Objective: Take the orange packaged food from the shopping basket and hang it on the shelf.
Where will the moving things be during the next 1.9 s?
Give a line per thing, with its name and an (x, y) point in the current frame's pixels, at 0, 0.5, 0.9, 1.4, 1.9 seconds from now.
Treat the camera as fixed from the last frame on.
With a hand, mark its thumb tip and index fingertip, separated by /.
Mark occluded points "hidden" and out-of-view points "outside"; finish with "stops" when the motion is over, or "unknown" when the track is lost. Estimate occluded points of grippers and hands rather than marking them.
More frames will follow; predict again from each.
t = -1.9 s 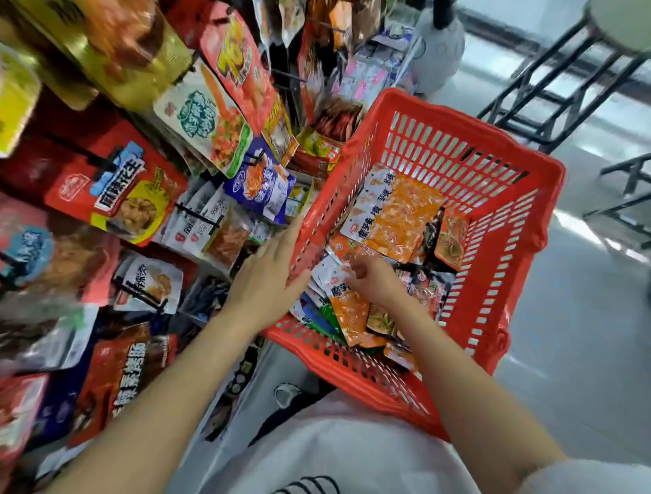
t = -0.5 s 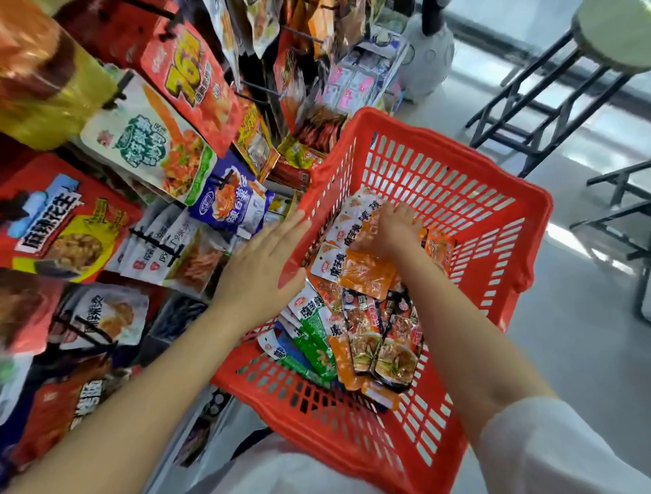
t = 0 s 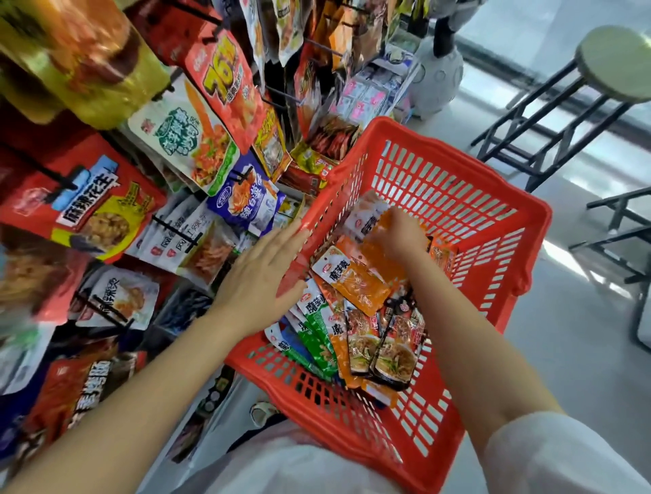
orange and white snack packet: (376, 239) (353, 289) (345, 308) (355, 310) (324, 326)
left hand: (305, 277)/(304, 226) (296, 294)/(286, 237) (291, 293)/(287, 238) (289, 300)/(283, 244) (271, 327)/(264, 274)
right hand: (364, 237)/(384, 221) (337, 293)/(360, 255) (342, 296)/(355, 266) (335, 293)/(365, 286) (310, 302)/(340, 288)

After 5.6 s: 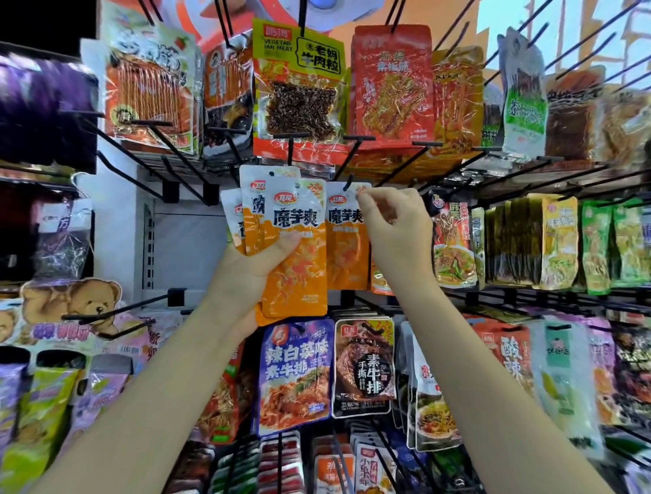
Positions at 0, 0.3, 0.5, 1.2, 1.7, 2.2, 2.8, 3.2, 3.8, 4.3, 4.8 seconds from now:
orange and white snack packet: hidden (323, 244) (359, 239) (348, 250) hidden hidden hidden hidden hidden hidden hidden
orange and white snack packet: hidden (279, 229) (282, 240) (307, 236) (363, 233) (354, 228) (347, 235) hidden hidden hidden hidden
orange and white snack packet: hidden (250, 219) (242, 221) (264, 244) (286, 255) (290, 255) (304, 255) (361, 232) (345, 237) stops

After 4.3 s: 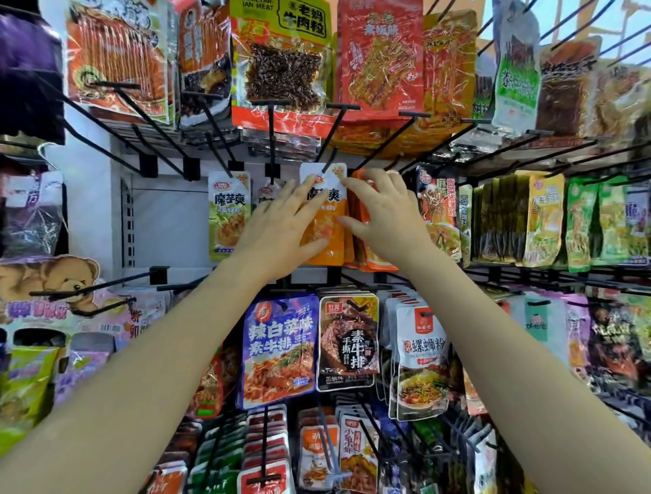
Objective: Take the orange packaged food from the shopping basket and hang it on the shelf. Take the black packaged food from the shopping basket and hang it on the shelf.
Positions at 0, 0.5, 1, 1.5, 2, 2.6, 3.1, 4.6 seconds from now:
left hand: (327, 236)/(325, 185) (463, 317)/(457, 274) outside outside outside outside outside outside
right hand: (341, 216)/(346, 177) (501, 328)/(495, 313) outside outside outside outside outside outside

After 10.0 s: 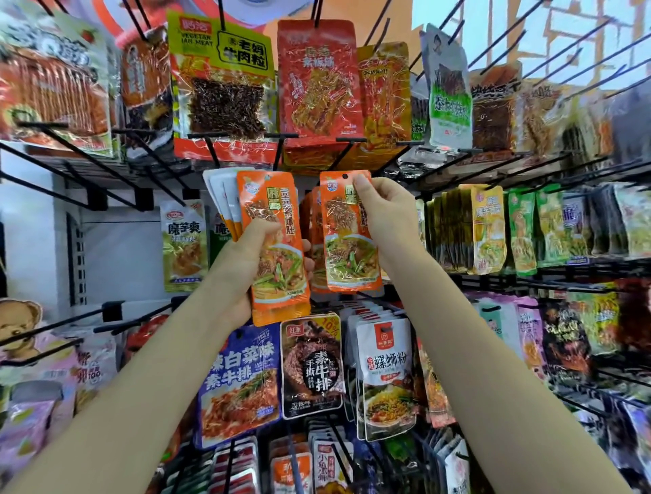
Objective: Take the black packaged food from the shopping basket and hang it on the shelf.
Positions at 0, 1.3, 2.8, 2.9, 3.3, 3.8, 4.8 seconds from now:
orange snack packet with noodle picture: (273, 239) (340, 237) hidden hidden (335, 244) stops
orange and white snack packet: hidden (281, 248) (295, 228) (295, 230) (284, 258) hidden hidden
orange and white snack packet: hidden (236, 215) hidden (216, 244) (238, 248) (286, 225) hidden
orange and white snack packet: hidden hidden hidden (161, 218) (193, 221) (209, 248) (289, 230)
orange and white snack packet: (223, 202) (199, 200) hidden (134, 214) (164, 212) (159, 218) (207, 255)
left hand: (284, 227)/(307, 247) (289, 232)/(285, 216) unknown
right hand: (356, 171)/(352, 202) (354, 186)/(370, 190) (297, 188)/(286, 163) (296, 191)/(286, 167) (252, 205)/(259, 221) (293, 179)/(305, 155) (286, 177)/(276, 192)

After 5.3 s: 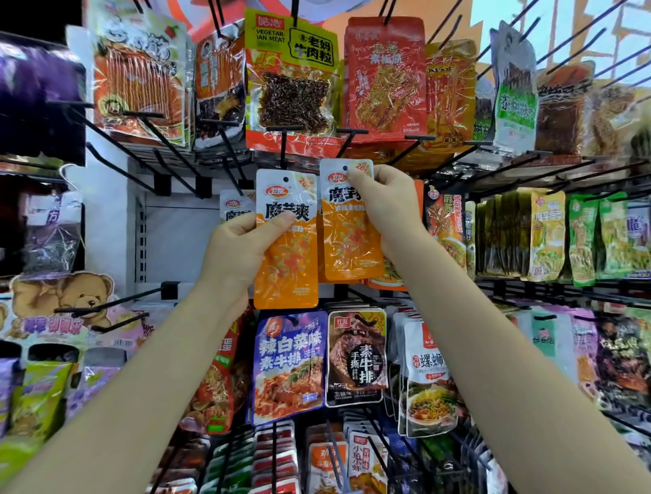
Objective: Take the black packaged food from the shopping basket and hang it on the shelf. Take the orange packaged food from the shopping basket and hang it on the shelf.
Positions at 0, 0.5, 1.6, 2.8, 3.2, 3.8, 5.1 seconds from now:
orange and white snack packet: (286, 239) (305, 217) (344, 224) (334, 233) (334, 233) hidden hidden
left hand: (293, 216)/(291, 221) (310, 194)/(314, 201) (339, 168)/(336, 174) (343, 238)/(341, 203) (509, 395)/(508, 366) outside outside
right hand: (349, 167)/(353, 190) (347, 165)/(344, 182) (356, 161)/(358, 191) (374, 242)/(378, 210) (565, 412)/(555, 391) outside outside

